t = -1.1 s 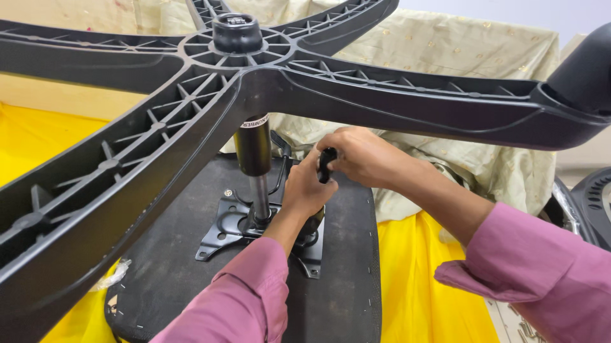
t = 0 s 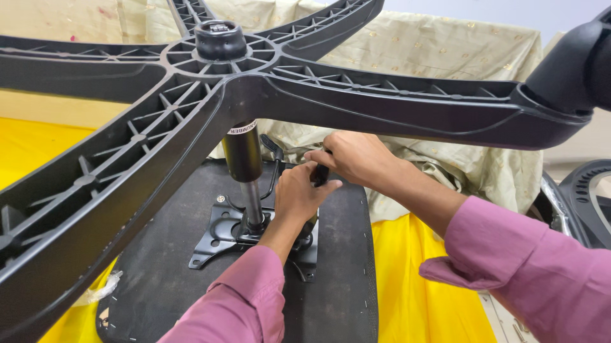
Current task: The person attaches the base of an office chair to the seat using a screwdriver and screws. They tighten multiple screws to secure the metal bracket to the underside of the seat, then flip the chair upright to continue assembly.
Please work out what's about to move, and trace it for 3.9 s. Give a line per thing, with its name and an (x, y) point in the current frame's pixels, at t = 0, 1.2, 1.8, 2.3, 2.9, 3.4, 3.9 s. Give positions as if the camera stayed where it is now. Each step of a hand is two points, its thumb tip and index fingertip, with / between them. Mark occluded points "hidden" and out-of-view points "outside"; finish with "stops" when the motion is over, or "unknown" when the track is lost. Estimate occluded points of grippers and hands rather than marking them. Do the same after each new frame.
left hand: (336, 186)/(321, 177) (331, 184)/(324, 170) (332, 185)/(320, 181) (329, 186)/(332, 172) (331, 189)/(327, 179) (331, 188)/(321, 183) (331, 189)/(320, 182)
right hand: (319, 162)/(339, 161) (317, 168)/(337, 153) (327, 170)/(321, 153) (326, 177)/(322, 155) (313, 179)/(326, 164) (315, 179)/(326, 163) (326, 186)/(322, 173)

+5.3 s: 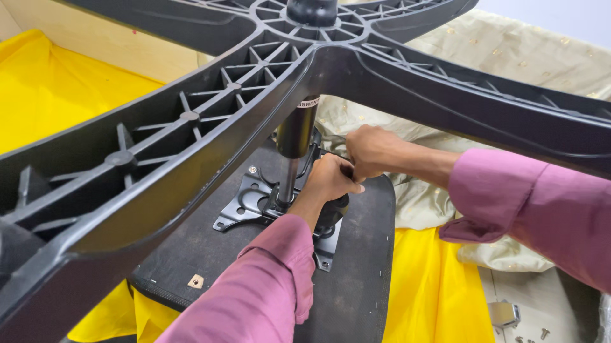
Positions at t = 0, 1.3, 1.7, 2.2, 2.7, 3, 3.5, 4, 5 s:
left hand: (361, 191)/(356, 177) (363, 182)/(353, 178) (364, 190)/(344, 175) (363, 193)/(352, 184) (349, 193)/(348, 181) (355, 182)/(348, 179) (364, 187)/(344, 176) stops
right hand: (362, 181)/(364, 166) (369, 116)/(356, 150) (341, 124)/(356, 156) (347, 124)/(365, 154) (371, 117)/(350, 155) (375, 114)/(351, 153) (338, 117)/(354, 154) (373, 117)/(371, 146) (349, 119)/(365, 143)

